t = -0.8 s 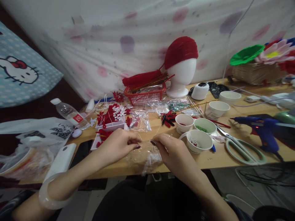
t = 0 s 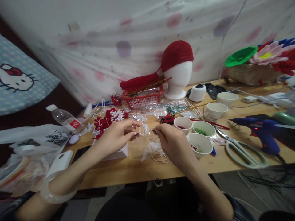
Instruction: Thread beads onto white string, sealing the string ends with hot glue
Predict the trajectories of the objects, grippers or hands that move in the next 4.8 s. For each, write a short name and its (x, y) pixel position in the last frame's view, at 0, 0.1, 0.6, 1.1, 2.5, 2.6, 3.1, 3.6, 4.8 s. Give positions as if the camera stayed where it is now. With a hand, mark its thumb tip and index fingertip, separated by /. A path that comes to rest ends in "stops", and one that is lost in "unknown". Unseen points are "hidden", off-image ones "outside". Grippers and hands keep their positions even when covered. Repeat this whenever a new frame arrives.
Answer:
small clear plastic bag: (145, 146) (145, 145) (147, 146) (146, 146) (144, 131) (142, 126) stops
left hand: (137, 133)/(142, 128) (136, 129)/(139, 126) (147, 136)/(147, 132) (144, 134)/(147, 129) (140, 118)/(143, 111) (136, 112)/(139, 108) (146, 133)/(144, 131) (147, 138)/(146, 134) (148, 138)/(148, 133)
right hand: (158, 131)/(154, 134) (159, 131)/(154, 134) (158, 131)/(153, 133) (156, 131)/(151, 133) (162, 131)/(156, 131) (162, 134)/(156, 134) (155, 145)/(149, 143) (151, 147)/(147, 144) (150, 147)/(148, 148)

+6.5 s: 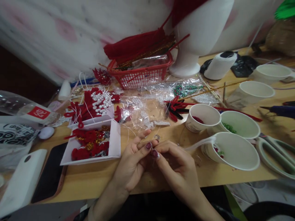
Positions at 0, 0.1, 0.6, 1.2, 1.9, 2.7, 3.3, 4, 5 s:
thin white string: (153, 150) (152, 150) (152, 152) (151, 156) (146, 150) (136, 151) (156, 149) hidden hidden
left hand: (153, 144)/(150, 131) (153, 144)/(149, 131) (154, 145)/(148, 132) (155, 146)/(139, 139) (144, 145)/(126, 139) (108, 140)/(89, 139) (124, 138)/(103, 139) (149, 140)/(144, 134) (152, 133)/(158, 124)
right hand: (154, 153)/(153, 159) (154, 154)/(152, 159) (154, 155)/(150, 156) (153, 155)/(150, 156) (153, 154)/(149, 157) (192, 157)/(187, 161) unknown

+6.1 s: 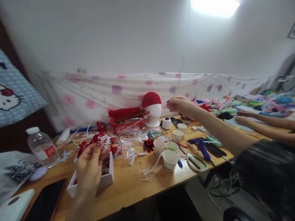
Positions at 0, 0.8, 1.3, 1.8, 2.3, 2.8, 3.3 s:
thin white string: (136, 123) (130, 131) (130, 136) (131, 139) (130, 142) (140, 141) (141, 139)
left hand: (104, 143)/(99, 147) (130, 124)/(128, 129) (131, 124)/(128, 126) (134, 132)/(132, 130) (132, 134)/(130, 133) (146, 139)/(145, 140) (147, 140)/(143, 140)
right hand: (165, 100)/(163, 102) (126, 125)/(126, 134) (129, 129)/(133, 134) (130, 132)/(134, 137) (131, 134)/(134, 141) (137, 135)/(135, 138) (139, 132)/(140, 139)

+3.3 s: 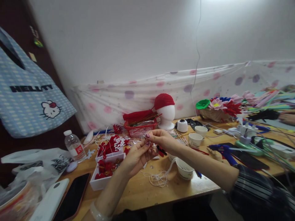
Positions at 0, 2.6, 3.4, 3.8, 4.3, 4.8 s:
thin white string: (148, 143) (134, 189) stops
blue hot glue gun: (223, 150) (154, 167) (140, 171) (143, 169) stops
left hand: (153, 144)/(152, 144) (132, 191)/(132, 198) (130, 193)/(128, 199) (133, 190)/(133, 195) (131, 188)/(134, 192) (131, 190)/(132, 197)
right hand: (146, 136)/(149, 142) (161, 181)/(160, 171) (149, 178)/(149, 173) (149, 175)/(154, 173) stops

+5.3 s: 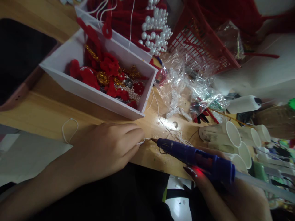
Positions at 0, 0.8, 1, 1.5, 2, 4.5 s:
thin white string: (142, 141) (143, 142) (144, 141) (144, 141) (140, 140) (134, 136)
blue hot glue gun: (200, 160) (208, 161) (202, 160) (199, 159) (200, 160) hidden
left hand: (139, 141)/(134, 148) (144, 144)/(132, 149) (140, 140)/(131, 150) (140, 139)/(130, 149) (137, 138)/(132, 147) (128, 136)/(127, 139)

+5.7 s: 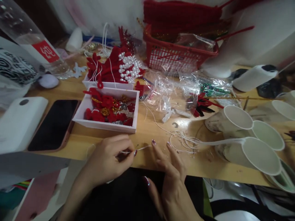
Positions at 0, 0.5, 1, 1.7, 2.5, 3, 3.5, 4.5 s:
thin white string: (139, 149) (140, 150) (138, 149) (139, 149) (154, 152) (185, 160) (200, 150) (198, 144)
left hand: (131, 149)/(132, 158) (131, 150)/(131, 158) (131, 149)/(130, 157) (131, 149)/(131, 157) (148, 151)/(146, 162) (186, 151)/(169, 158) (201, 141)/(165, 146) (196, 144)/(194, 138)
right hand: (150, 172)/(152, 160) (153, 177)/(149, 167) (147, 169)/(145, 148) (157, 176)/(154, 154) (161, 151)/(155, 152) (195, 165)/(192, 173) (217, 166)/(199, 184) (210, 151)/(198, 156)

